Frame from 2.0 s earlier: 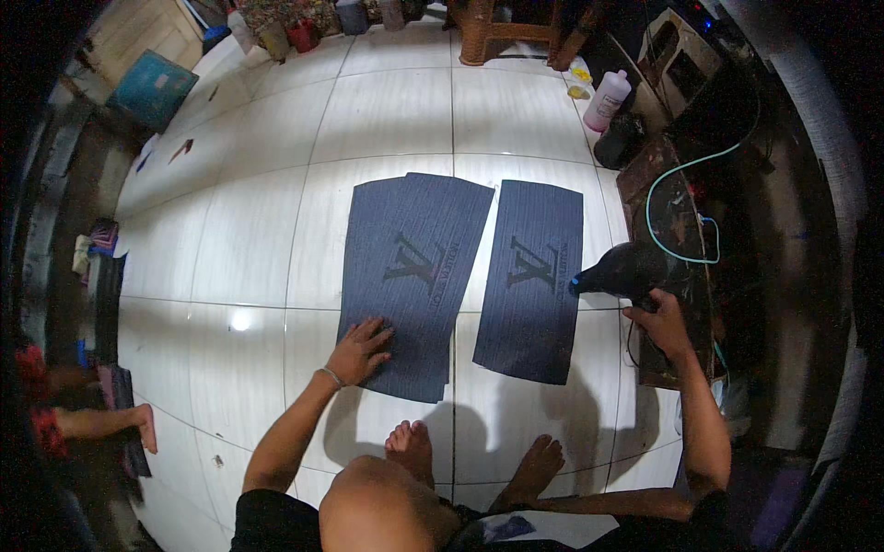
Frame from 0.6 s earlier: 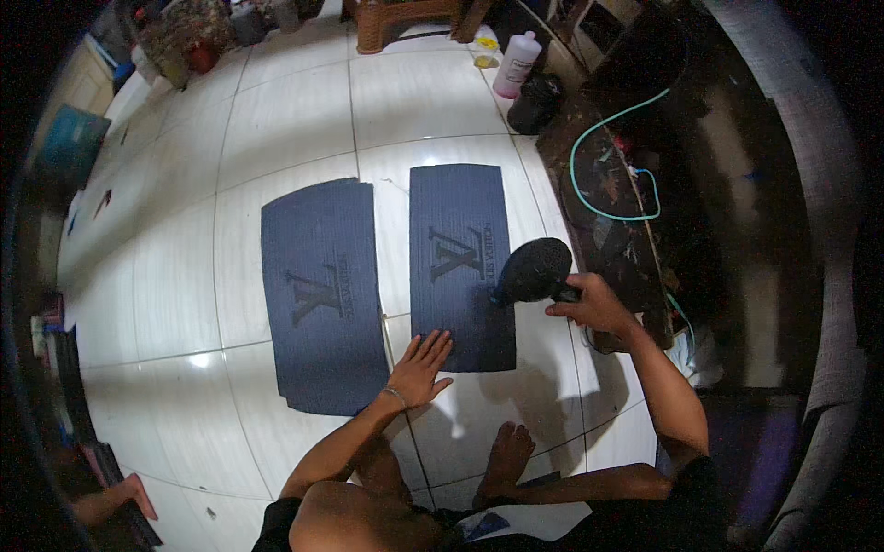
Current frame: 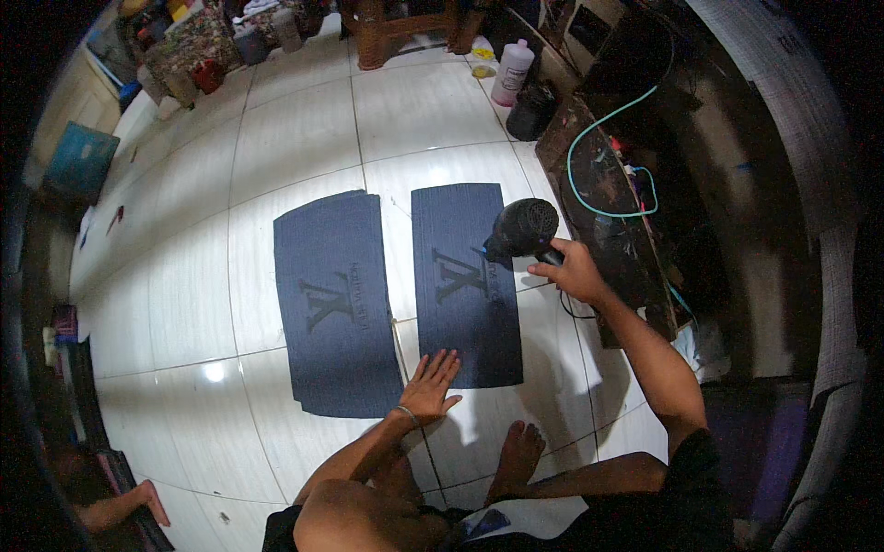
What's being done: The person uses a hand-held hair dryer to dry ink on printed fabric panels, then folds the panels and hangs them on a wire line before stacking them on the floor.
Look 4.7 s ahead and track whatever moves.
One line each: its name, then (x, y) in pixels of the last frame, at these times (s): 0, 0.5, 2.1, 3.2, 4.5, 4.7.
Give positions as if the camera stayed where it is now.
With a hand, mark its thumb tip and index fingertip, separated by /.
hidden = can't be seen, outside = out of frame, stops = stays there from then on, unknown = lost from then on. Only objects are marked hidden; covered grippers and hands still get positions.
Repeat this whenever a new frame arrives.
black hair dryer: (525, 230) (533, 253) (490, 253) (541, 238) (708, 227) (696, 244)
single blue printed fabric panel: (466, 283) (466, 283) (466, 283) (466, 292) (358, 298) (336, 304)
right hand: (533, 271)/(542, 258) (545, 293)/(549, 278) (501, 288)/(506, 269) (545, 276)/(553, 265) (678, 250)/(671, 244) (700, 255)/(686, 254)

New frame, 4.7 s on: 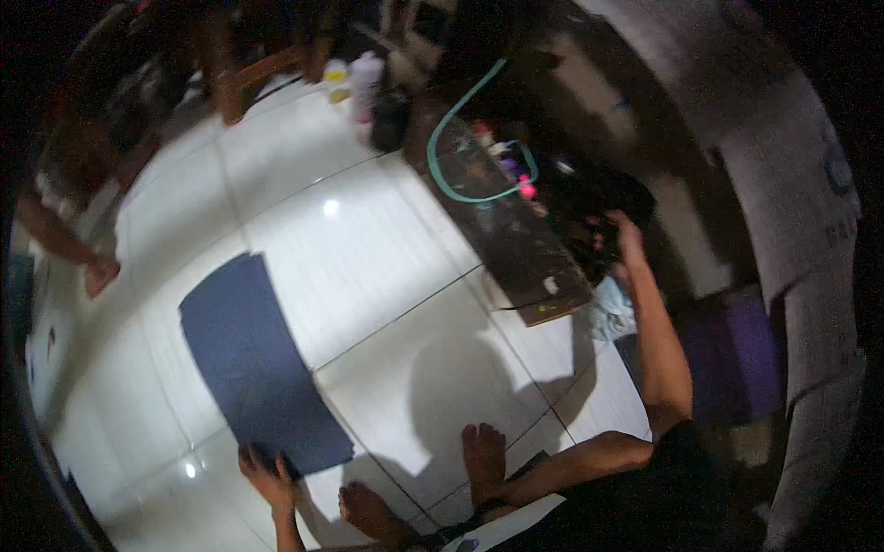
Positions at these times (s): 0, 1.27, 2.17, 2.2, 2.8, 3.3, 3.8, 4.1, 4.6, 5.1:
stack of blue printed fabric panels: (257, 367) (268, 373) (249, 427) (245, 429) (248, 379) (245, 367) (239, 352) (269, 362) (271, 356) (272, 389)
left hand: (280, 455)/(255, 448) (277, 415)/(256, 426) (261, 468)/(254, 460) (254, 472)/(247, 465) (214, 411)/(209, 406) (203, 407)/(194, 390) (250, 414)/(245, 414) (299, 425)/(305, 426) (290, 400)/(301, 398) (320, 424)/(322, 422)
right hand: (610, 213)/(595, 217) (570, 179)/(561, 164) (229, 365)/(219, 365) (232, 361)/(232, 361) (311, 323)/(306, 312) (327, 309)/(319, 298) (252, 243)/(244, 217) (335, 372)/(360, 371) (347, 394)/(339, 372) (320, 394)/(325, 388)

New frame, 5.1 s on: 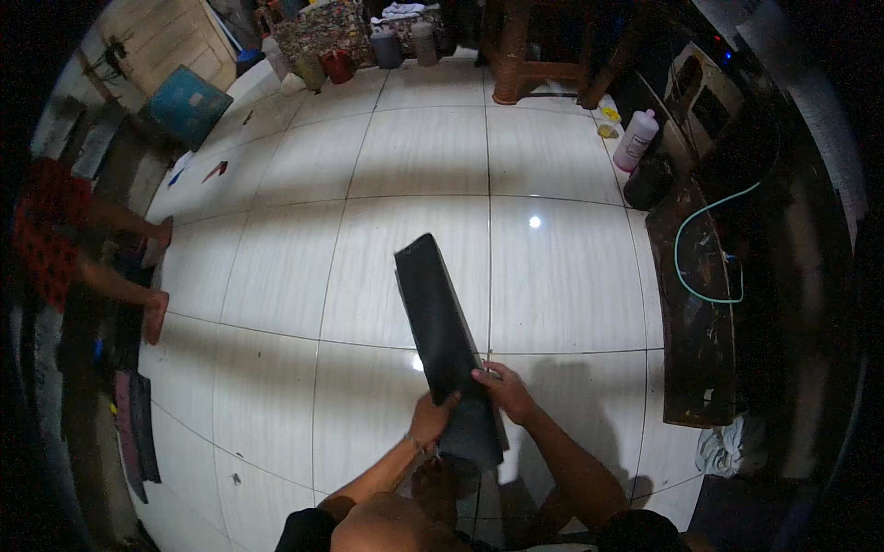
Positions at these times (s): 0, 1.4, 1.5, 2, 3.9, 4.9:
stack of blue printed fabric panels: (445, 345) (458, 315) (484, 314) (541, 319) (535, 267) (485, 320)
left hand: (460, 396)/(458, 395) (463, 308)/(457, 282) (491, 306)/(476, 274) (486, 306)/(487, 260) (423, 293)/(421, 292) (414, 323)/(411, 321)
right hand: (478, 372)/(479, 369) (438, 228)/(468, 134) (493, 257)/(491, 252) (564, 259)/(557, 232) (651, 231)/(646, 218) (560, 320)/(565, 311)

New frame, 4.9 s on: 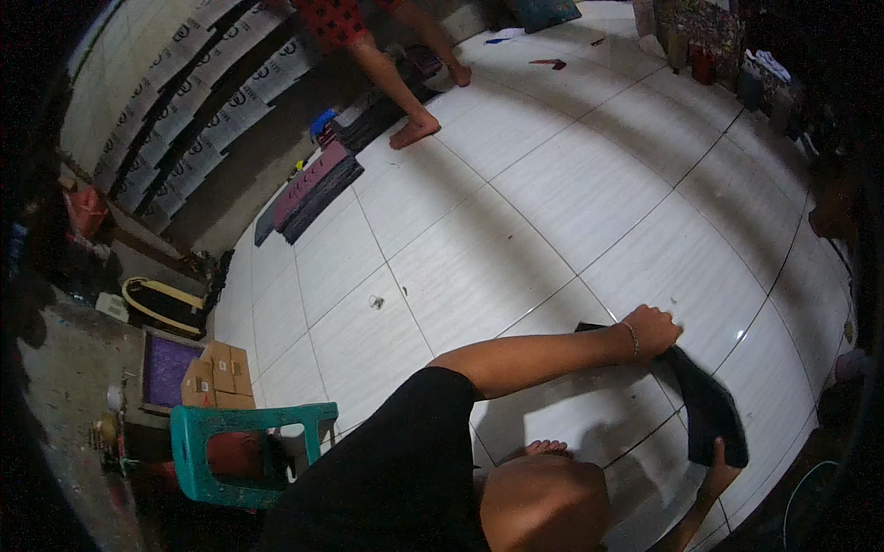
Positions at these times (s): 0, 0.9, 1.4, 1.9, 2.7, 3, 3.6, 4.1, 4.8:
stack of blue printed fabric panels: (695, 386) (690, 400) (676, 394) (674, 396) (666, 384) (654, 410) (659, 397) (669, 398) (669, 403)
left hand: (662, 339)/(661, 335) (654, 337)/(653, 335) (649, 335)/(647, 333) (643, 339)/(640, 337) (634, 330)/(632, 330) (619, 362)/(622, 345) (639, 361)/(645, 349) (663, 365)/(668, 356) (659, 371)/(661, 365)
right hand: (723, 440)/(728, 436) (720, 444)/(730, 439) (715, 443)/(726, 436) (711, 445)/(719, 436) (709, 442)/(712, 430) (718, 457)/(736, 440) (719, 441)/(732, 435) (724, 442)/(725, 447) (716, 459)/(714, 459)

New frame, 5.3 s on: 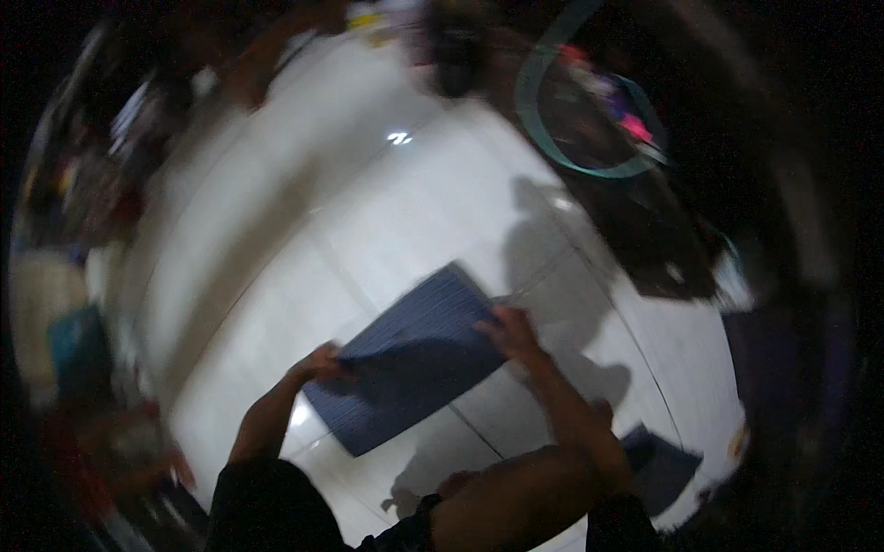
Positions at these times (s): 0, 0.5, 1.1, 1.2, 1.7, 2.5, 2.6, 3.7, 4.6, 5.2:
stack of blue printed fabric panels: (407, 359) (370, 358) (416, 334) (436, 338) (497, 376) stops
stack of dark gray fabric panels: (656, 466) (656, 466) (656, 466) (656, 466) (643, 472) (651, 476) (651, 477) (673, 528) (667, 507) (672, 504)
left hand: (358, 375)/(351, 363) (350, 359)/(341, 360) (378, 355)/(369, 350) (395, 349)/(386, 335) (630, 411)/(638, 393) (622, 437)/(639, 417) (622, 437)/(639, 417) (643, 481)/(654, 473) (632, 445)/(648, 431) (639, 437)/(656, 425)
right hand: (481, 324)/(490, 317) (536, 377)/(534, 375) (587, 390)/(591, 373) (627, 420)/(631, 405) (648, 454)/(665, 426) (651, 452)/(662, 438) (653, 454)/(663, 438) (653, 514)/(664, 506) (658, 493)/(669, 485) (660, 501)/(674, 492)

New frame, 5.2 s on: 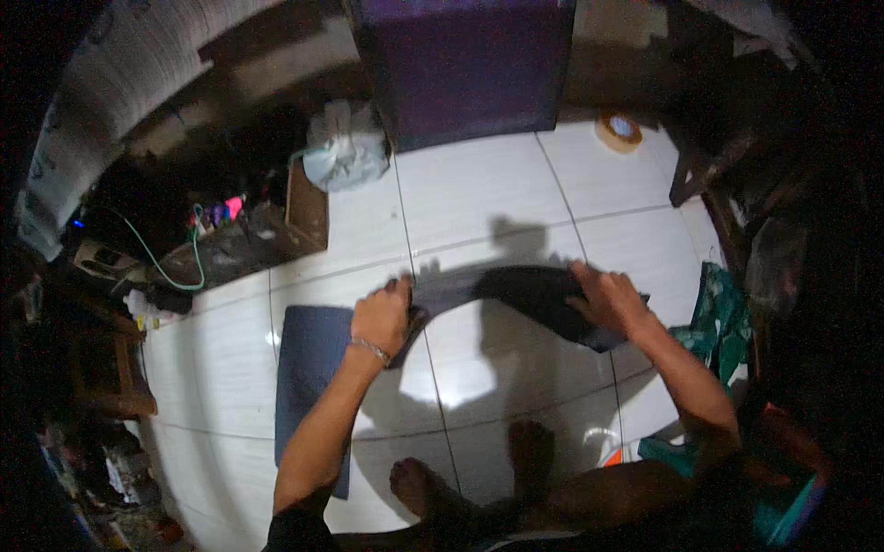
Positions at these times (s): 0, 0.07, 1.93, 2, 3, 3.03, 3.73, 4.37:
stack of dark gray fabric panels: (497, 290) (504, 288) (521, 309) (523, 308) (501, 290) (499, 291) (547, 236) (541, 245)
left hand: (410, 299)/(402, 274) (413, 305)/(407, 284) (488, 369)/(485, 371) (491, 367)/(490, 372) (520, 361)/(504, 353) (517, 362)/(502, 353) (531, 373)/(515, 343) (532, 336)/(499, 271)
right hand: (583, 287)/(582, 261) (582, 294)/(581, 269) (553, 365)/(557, 355) (558, 366)/(549, 368) (501, 401)/(513, 366) (507, 401)/(515, 372) (550, 290)/(549, 257) (551, 325)/(564, 243)

